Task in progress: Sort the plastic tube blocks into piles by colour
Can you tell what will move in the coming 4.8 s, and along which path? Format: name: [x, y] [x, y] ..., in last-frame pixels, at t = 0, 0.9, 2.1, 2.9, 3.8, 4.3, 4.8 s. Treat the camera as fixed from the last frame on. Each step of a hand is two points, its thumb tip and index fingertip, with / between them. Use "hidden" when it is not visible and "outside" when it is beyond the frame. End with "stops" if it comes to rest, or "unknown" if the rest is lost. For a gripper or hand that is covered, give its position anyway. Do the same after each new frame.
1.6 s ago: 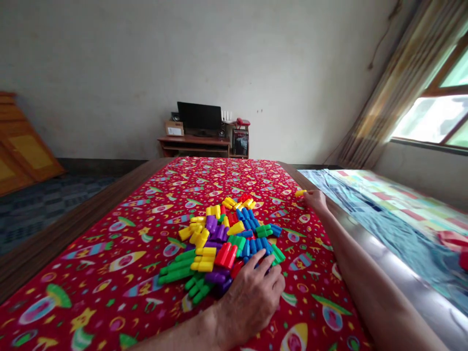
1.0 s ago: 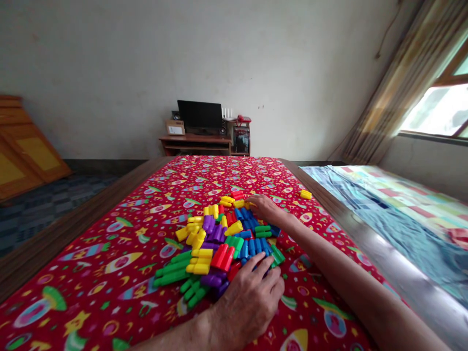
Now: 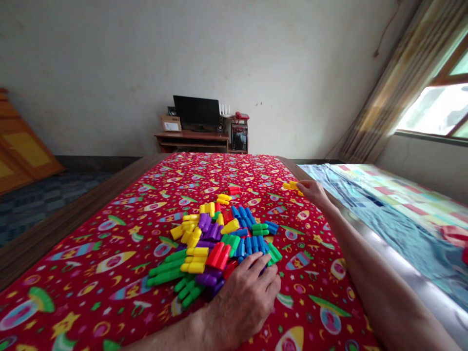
yellow tube block: [230, 227] [251, 213] [297, 191] hidden [299, 193] stops
yellow tube block: hidden [245, 228] [243, 232] [252, 195] hidden hidden hidden
yellow tube block: [208, 209] [208, 209] [208, 209] [208, 209] [214, 200] [241, 191] [291, 190]
left hand: [275, 293]/[282, 282] [252, 227]/[249, 229] [250, 228]/[250, 231] [244, 228]/[239, 210] [218, 204]/[213, 190] [225, 216]/[226, 207] [196, 222]/[198, 214]
right hand: [298, 185]/[296, 186] [256, 206]/[255, 212] [299, 191]/[289, 184] [259, 194]/[260, 201] [247, 197]/[244, 201] [246, 196]/[242, 196] [300, 192]/[292, 185]

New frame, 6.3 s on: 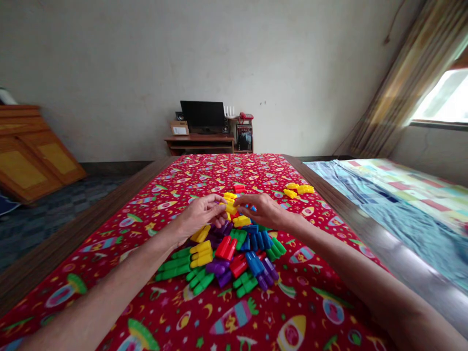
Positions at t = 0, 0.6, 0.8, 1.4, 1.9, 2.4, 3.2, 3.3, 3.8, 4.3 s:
yellow tube block: [231, 208] [302, 193] [303, 196] [303, 196] hidden hidden hidden hidden hidden hidden
yellow tube block: [190, 229] [190, 229] [192, 229] [230, 207] [288, 178] [289, 186] [292, 186] [292, 186] hidden hidden
yellow tube block: [200, 234] [200, 234] [200, 234] [200, 234] [203, 231] [209, 225] [303, 167] [304, 175] [292, 184] [296, 184]
yellow tube block: [201, 257] [201, 257] [201, 257] [201, 257] [201, 257] [201, 257] [201, 257] [206, 259] [225, 227] [237, 210]
left hand: [232, 207]/[227, 207] [197, 225]/[202, 214] [195, 230]/[202, 221] [229, 206]/[222, 190] [213, 237]/[220, 221] [217, 218]/[221, 214] [208, 248]/[218, 229] [209, 259]/[222, 237] [225, 231]/[231, 220] [233, 206]/[229, 206]
right hand: [237, 212]/[232, 210] [303, 186]/[301, 190] [304, 187]/[302, 188] [232, 218]/[222, 202] [288, 181]/[284, 175] [287, 178]/[285, 185] [304, 171]/[303, 165] [307, 177]/[305, 173] [289, 172]/[287, 173] [238, 208]/[237, 211]

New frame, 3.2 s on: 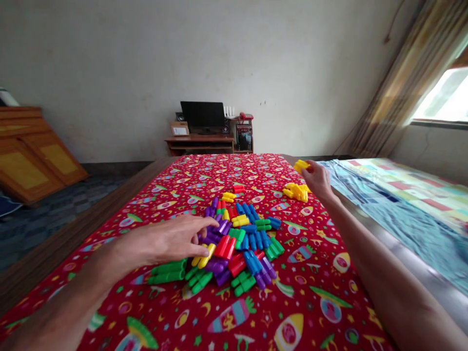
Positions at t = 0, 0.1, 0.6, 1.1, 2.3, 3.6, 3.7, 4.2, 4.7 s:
yellow tube block: [301, 167] [303, 174] [291, 184] [294, 184] hidden hidden hidden hidden hidden
yellow tube block: [204, 256] [203, 258] [222, 227] [233, 210] hidden hidden hidden hidden hidden
yellow tube block: [229, 197] [229, 197] [229, 197] [229, 197] [229, 196] [296, 181] stops
yellow tube block: [225, 214] [225, 214] [225, 214] [225, 214] [225, 214] [224, 218] [223, 219] [221, 222] [218, 227]
left hand: [206, 248]/[216, 229] [207, 258]/[220, 237] [223, 231]/[229, 220] [231, 206]/[227, 206] [233, 201]/[235, 196] [225, 214]/[232, 208] [226, 217]/[230, 210] [226, 207]/[225, 204] [223, 230]/[226, 220]
right hand: [302, 170]/[302, 164] [306, 177]/[304, 173] [288, 172]/[285, 173] [236, 208]/[235, 211] [287, 179]/[285, 186] [295, 180]/[291, 185] [289, 179]/[286, 186] [251, 200]/[253, 207] [247, 206]/[250, 213]

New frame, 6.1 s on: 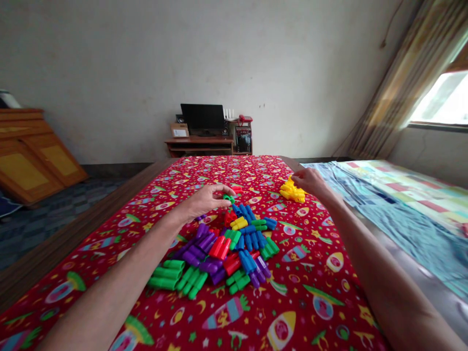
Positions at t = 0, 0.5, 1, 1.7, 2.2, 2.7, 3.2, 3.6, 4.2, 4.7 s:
yellow tube block: [239, 224] [239, 224] [298, 176] [291, 184] hidden hidden hidden hidden hidden hidden
green tube block: [229, 200] [205, 232] stops
red tube block: [237, 189] [237, 189] [237, 189] [237, 189] [237, 189] [213, 204] [199, 235] [199, 235] hidden hidden
blue tube block: hidden hidden hidden hidden hidden hidden hidden [235, 240] [260, 192] [253, 188]
left hand: [234, 204]/[233, 198] [232, 210]/[232, 212] [230, 208]/[232, 210] [236, 204]/[238, 201] [227, 202]/[228, 205] [205, 194]/[211, 193] [227, 211]/[232, 210] [200, 217]/[208, 206] [192, 214]/[201, 213] [193, 214]/[201, 214]
right hand: [294, 178]/[292, 181] [239, 232]/[234, 229] [301, 172]/[299, 178] [291, 175]/[286, 177] [253, 196]/[246, 195] [218, 197]/[216, 206] [255, 221]/[248, 217] [236, 220]/[231, 214] [262, 195]/[262, 188] [220, 212]/[212, 210]

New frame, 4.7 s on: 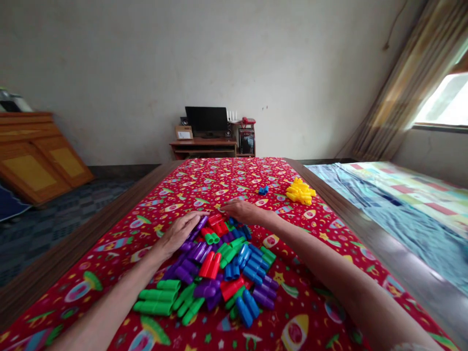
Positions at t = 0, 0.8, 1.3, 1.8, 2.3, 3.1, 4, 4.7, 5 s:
blue tube block: [240, 221] [240, 221] [257, 197] hidden hidden hidden [267, 197] hidden hidden
blue tube block: [244, 232] [244, 232] [244, 232] [244, 232] [244, 232] [256, 197] stops
blue tube block: [243, 255] [243, 255] [243, 255] [243, 255] [243, 255] [243, 255] [243, 255] [244, 221] [273, 194]
right hand: [228, 214]/[220, 212] [247, 202]/[246, 202] [259, 197]/[257, 194] [252, 198]/[248, 198] [251, 215]/[244, 218] [260, 196]/[257, 195] [250, 242]/[251, 244] [248, 226]/[251, 228] [275, 197]/[276, 202]

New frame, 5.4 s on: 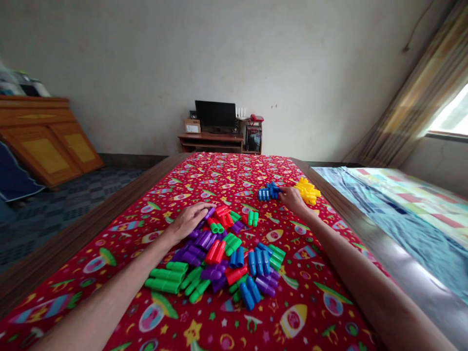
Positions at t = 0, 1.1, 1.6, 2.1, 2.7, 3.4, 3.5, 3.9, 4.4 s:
blue tube block: [262, 254] [262, 221] [245, 205] [262, 203] [281, 201] stops
green tube block: [276, 256] [268, 232] [236, 221] [235, 224] [232, 222] [231, 225] stops
blue tube block: [254, 263] [254, 263] [254, 263] [254, 263] [255, 264] [270, 189] [275, 188] stops
left hand: [210, 209]/[215, 209] [210, 209]/[216, 207] [239, 219]/[233, 222] [238, 221]/[234, 224] [233, 219]/[236, 213] [234, 227]/[241, 224] stops
right hand: [281, 193]/[278, 197] [258, 221]/[254, 220] [249, 201]/[247, 201] unknown

